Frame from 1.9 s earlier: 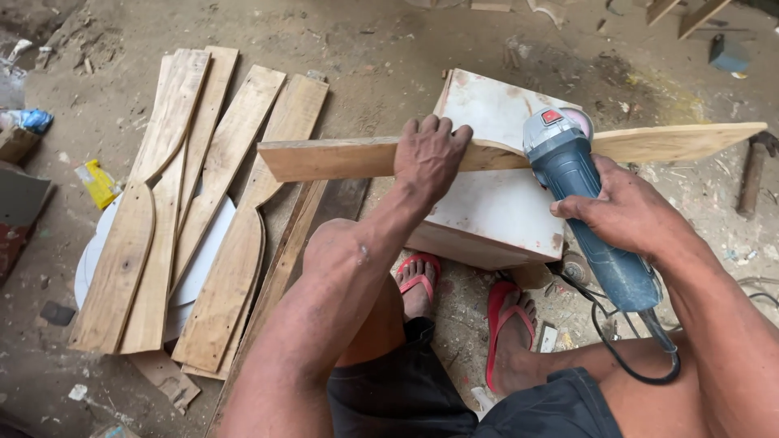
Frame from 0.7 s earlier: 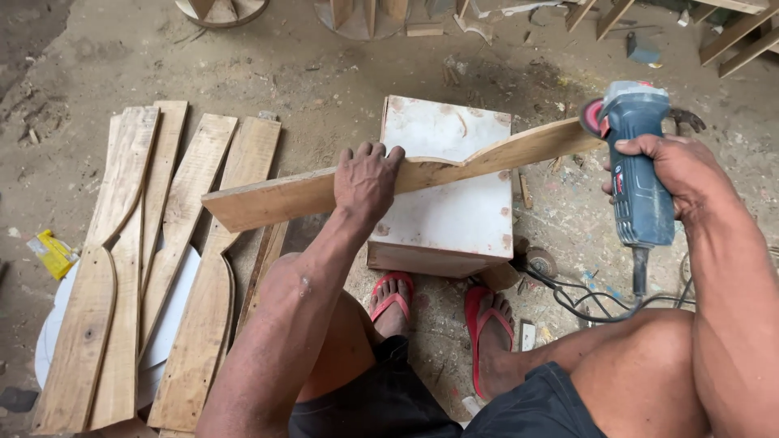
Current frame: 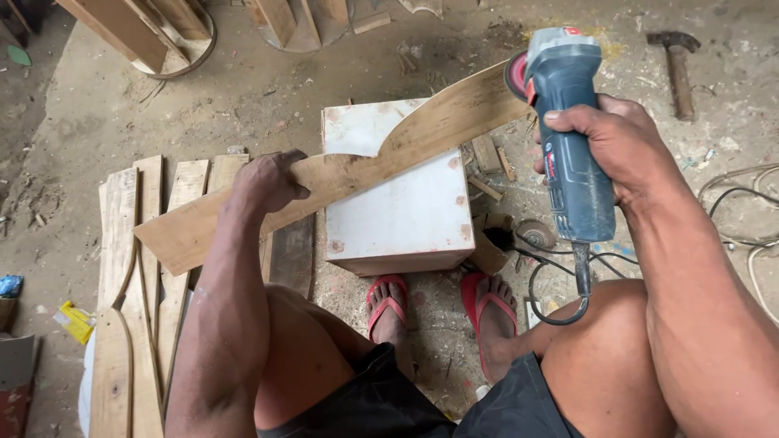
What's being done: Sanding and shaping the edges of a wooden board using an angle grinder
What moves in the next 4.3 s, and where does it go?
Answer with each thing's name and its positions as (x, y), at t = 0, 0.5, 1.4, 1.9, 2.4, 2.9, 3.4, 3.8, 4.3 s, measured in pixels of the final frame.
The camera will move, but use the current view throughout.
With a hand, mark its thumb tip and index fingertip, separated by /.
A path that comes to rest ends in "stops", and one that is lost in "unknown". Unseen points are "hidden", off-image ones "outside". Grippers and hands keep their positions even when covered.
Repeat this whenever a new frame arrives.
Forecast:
blue angle grinder: (570, 136) (553, 125) (544, 120) (550, 113) (547, 121) (481, 143) (436, 164) stops
wooden board with curved notched edge: (365, 168) (386, 158) (386, 156) (389, 153) (387, 156) (384, 157) (372, 159) (371, 161) (367, 163)
left hand: (304, 198)/(304, 158) (319, 162)/(325, 148) (325, 165)/(327, 152) (324, 168)/(328, 153) (326, 164)/(329, 154) (327, 162)/(328, 158) (324, 164)/(325, 162) stops
right hand: (560, 123)/(555, 113) (537, 115)/(540, 100) (528, 112)/(532, 103) (535, 98)/(541, 100) (531, 109)/(538, 101) (464, 151)/(478, 105) (421, 178)/(423, 152) (415, 179)/(416, 143) (413, 182)/(415, 143)

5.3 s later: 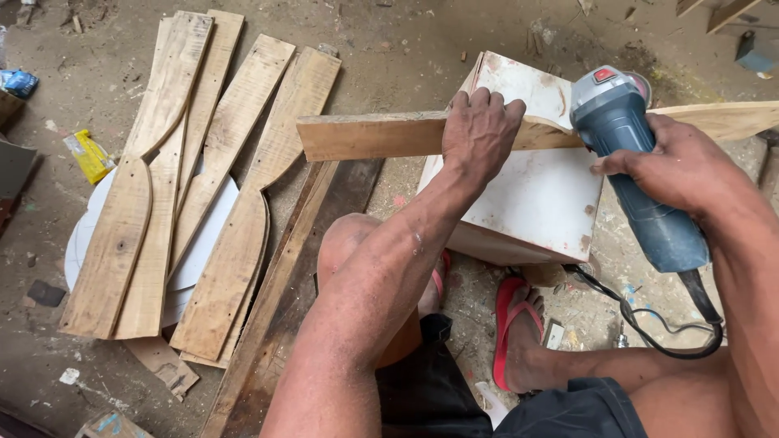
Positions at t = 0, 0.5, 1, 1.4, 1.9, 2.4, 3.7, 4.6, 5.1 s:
blue angle grinder: (637, 168) (762, 160) outside outside (663, 195) (664, 196) outside (636, 211) (722, 214)
wooden board with curved notched edge: (554, 135) (556, 130) (557, 135) (554, 136) (552, 136) (554, 135) (585, 137) (570, 140) (591, 128)
left hand: (499, 119)/(497, 121) (501, 107)/(497, 110) (478, 115)/(507, 78) (483, 118)/(504, 77) (477, 120)/(501, 81) (473, 120)/(496, 83) (494, 161)/(531, 139) (522, 172)/(542, 146) (520, 169)/(544, 143)
right hand: (607, 171)/(627, 144) (751, 133)/(721, 153) outside outside (629, 205)/(651, 151) (637, 207)/(655, 152) outside (605, 204)/(649, 172) (710, 200)/(729, 188)

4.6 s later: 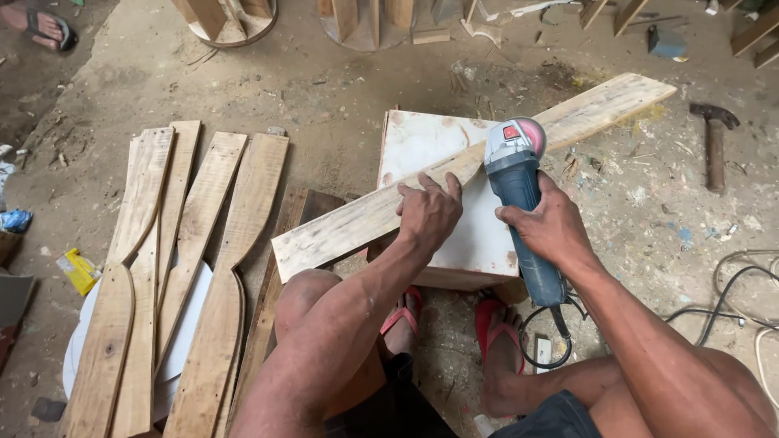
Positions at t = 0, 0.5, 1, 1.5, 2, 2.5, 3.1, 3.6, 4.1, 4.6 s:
blue angle grinder: (523, 212) (595, 194) (681, 152) (742, 151) outside (756, 246) (716, 246) (683, 238) (651, 217) (662, 189)
wooden board with curved notched edge: (466, 164) (478, 151) (481, 152) (482, 149) (480, 165) (465, 75) (401, 162) (449, 191) stops
left hand: (436, 201)/(447, 175) (431, 200)/(445, 172) (433, 194)/(451, 169) (430, 201)/(448, 171) (482, 177)/(468, 149) (468, 102)/(457, 89) (405, 165)/(405, 162) (429, 184)/(416, 179) (404, 202)/(389, 178) (392, 207)/(386, 192)
right hand: (491, 214)/(528, 175) (577, 186)/(597, 170) (668, 141)/(683, 132) (740, 130)/(747, 134) outside (757, 247)/(719, 230) (731, 230)/(704, 213) (691, 223)/(661, 214) (647, 214)/(630, 201) (663, 163)/(646, 161)

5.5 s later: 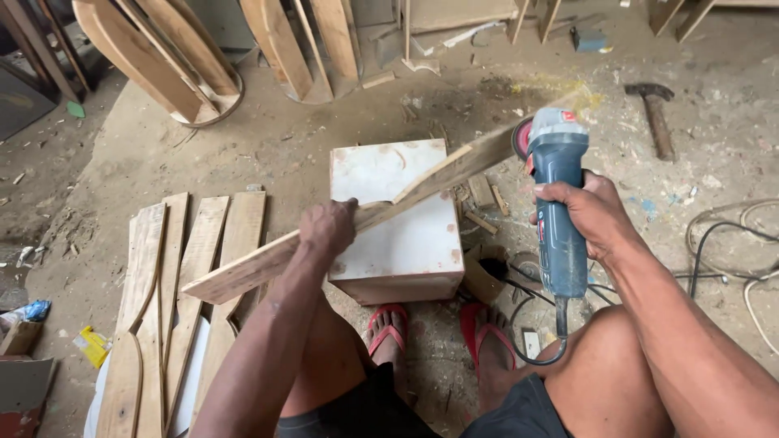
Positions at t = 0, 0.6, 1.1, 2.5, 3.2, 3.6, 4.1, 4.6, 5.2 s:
blue angle grinder: (560, 202) (523, 190) (527, 189) (523, 200) (516, 199) (520, 200) (534, 190) (605, 145) (631, 133)
left hand: (348, 226)/(354, 211) (347, 219)/(350, 221) (347, 224)/(349, 224) stops
right hand: (536, 193)/(550, 186) (503, 186)/(511, 171) (511, 181)/(517, 175) (506, 196)/(506, 184) (496, 200)/(499, 178) (501, 201)/(504, 178) (514, 190)/(518, 171) (588, 137)/(596, 132) (617, 122)/(623, 120)

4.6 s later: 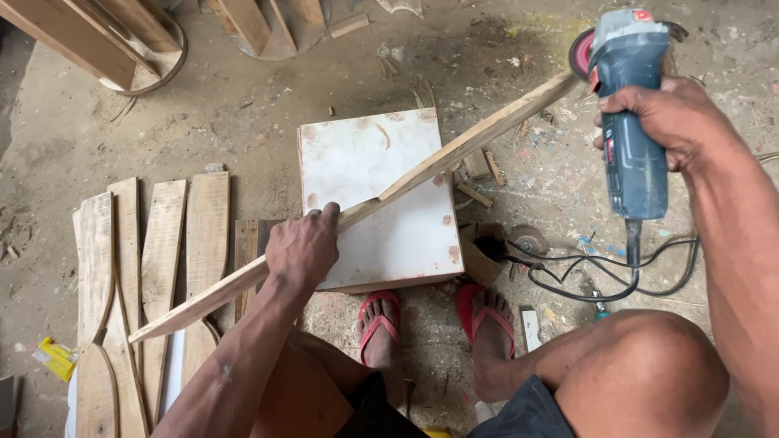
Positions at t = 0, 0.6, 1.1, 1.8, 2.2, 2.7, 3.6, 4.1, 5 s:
blue angle grinder: (631, 116) (660, 99) (625, 118) (590, 151) (581, 161) (544, 180) (630, 170) (613, 174) (498, 169)
wooden board with curved notched edge: (375, 203) (377, 205) (375, 207) (379, 207) (381, 205) (382, 205) (358, 177) (357, 183) (402, 171)
left hand: (318, 224)/(322, 224) (322, 228)/(325, 224) (321, 229)/(325, 226) (324, 228)/(328, 226) (326, 230)/(330, 225) (332, 228)/(335, 224) (316, 203)/(303, 174) (318, 204)/(309, 170) (355, 175)/(356, 171)
right hand: (611, 106)/(618, 98) (645, 85)/(649, 82) (604, 110)/(615, 102) (568, 144)/(573, 128) (555, 159)/(557, 137) (519, 185)/(514, 153) (625, 159)/(611, 150) (613, 162)/(589, 151) (476, 167)/(481, 150)

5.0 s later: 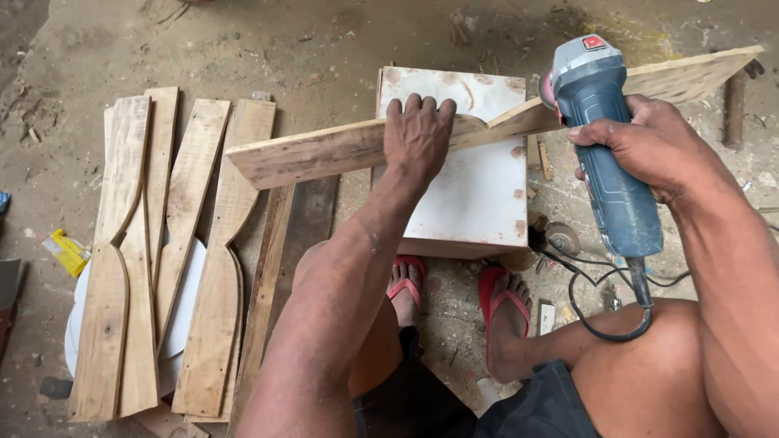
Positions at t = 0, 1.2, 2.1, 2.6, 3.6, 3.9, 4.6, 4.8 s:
blue angle grinder: (605, 146) (591, 154) (567, 162) (541, 170) (538, 169) (582, 158) (536, 174) (540, 173)
right hand: (584, 138)/(588, 124) (566, 149)/(573, 132) (540, 158)/(555, 133) (515, 168)/(527, 150) (513, 168)/(521, 149) (555, 154)/(570, 126) (513, 177)/(521, 152) (516, 174)/(535, 144)

